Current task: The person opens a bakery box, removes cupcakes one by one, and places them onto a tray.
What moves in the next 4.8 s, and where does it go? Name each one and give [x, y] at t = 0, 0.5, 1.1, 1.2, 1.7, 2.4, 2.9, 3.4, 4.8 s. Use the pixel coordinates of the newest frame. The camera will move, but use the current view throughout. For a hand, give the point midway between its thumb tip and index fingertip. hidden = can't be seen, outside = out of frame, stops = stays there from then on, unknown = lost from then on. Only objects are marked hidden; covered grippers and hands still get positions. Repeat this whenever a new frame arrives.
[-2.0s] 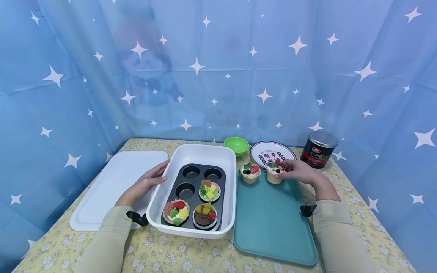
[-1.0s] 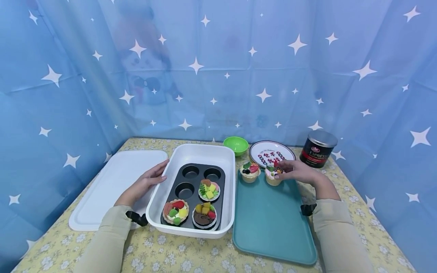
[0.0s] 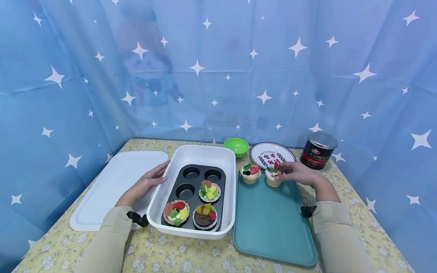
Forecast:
right hand: [283, 171] [283, 170] [280, 161] [279, 160] [274, 160] [257, 160] [230, 174] [216, 188] [214, 191]

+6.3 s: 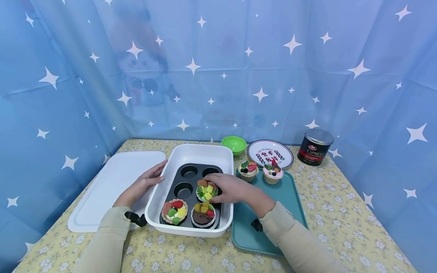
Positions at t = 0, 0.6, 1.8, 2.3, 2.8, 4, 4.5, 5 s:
cupcake with green and yellow toppings: [207, 190] [206, 191] [208, 182] [212, 178] [219, 175] [239, 172] [246, 173] [249, 179]
right hand: [211, 190] [211, 190] [212, 183] [216, 179] [223, 176] [242, 173] [250, 174] [252, 180]

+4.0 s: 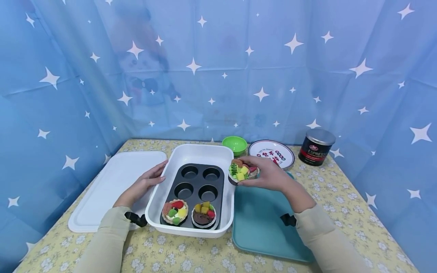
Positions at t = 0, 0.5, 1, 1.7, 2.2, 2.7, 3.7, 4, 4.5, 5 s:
cupcake with green and yellow toppings: [239, 172] [247, 173] [249, 180] [248, 186] [248, 189] stops
right hand: [243, 173] [250, 174] [253, 181] [252, 187] [252, 190] [253, 190] [250, 181] [247, 180] [240, 180] [218, 195]

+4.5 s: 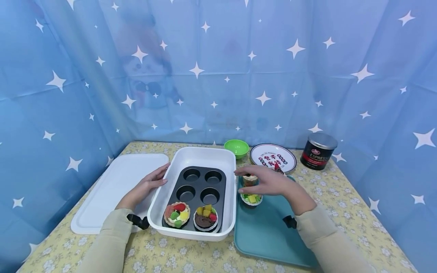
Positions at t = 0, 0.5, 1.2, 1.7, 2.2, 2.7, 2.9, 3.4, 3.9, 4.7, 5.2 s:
chocolate cupcake with fruit: [206, 218] [206, 218] [206, 218] [205, 217] [205, 218] [205, 218] [205, 218] [205, 218] [205, 219] [204, 214] [210, 204]
right hand: [242, 183] [220, 198] [210, 214] [210, 218] [209, 220] [208, 220] [208, 220] [208, 220] [209, 221] [209, 216] [215, 206]

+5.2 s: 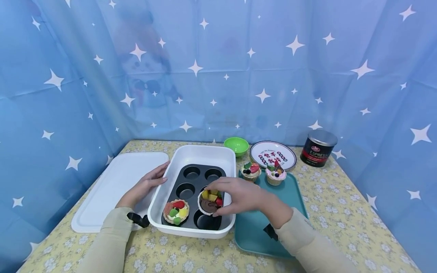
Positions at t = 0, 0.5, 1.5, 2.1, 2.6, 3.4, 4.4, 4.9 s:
chocolate cupcake with fruit: [210, 202] [223, 194] [246, 184] [272, 175] [278, 182] [276, 191] stops
right hand: [215, 204] [228, 195] [249, 186] [274, 177] [282, 182] [280, 189] stops

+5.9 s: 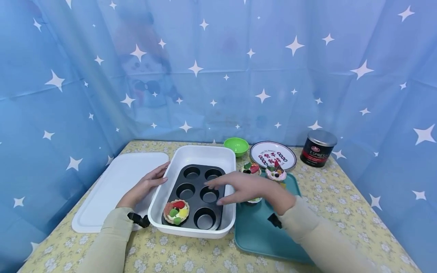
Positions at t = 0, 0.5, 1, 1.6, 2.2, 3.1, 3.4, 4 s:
cream cupcake with mixed fruit: [176, 212] [176, 212] [176, 213] [175, 214] [174, 214] [177, 209] [179, 206] [190, 197]
right hand: [216, 194] [181, 212] [179, 215] [178, 216] [177, 215] [179, 210] [182, 207] [195, 198]

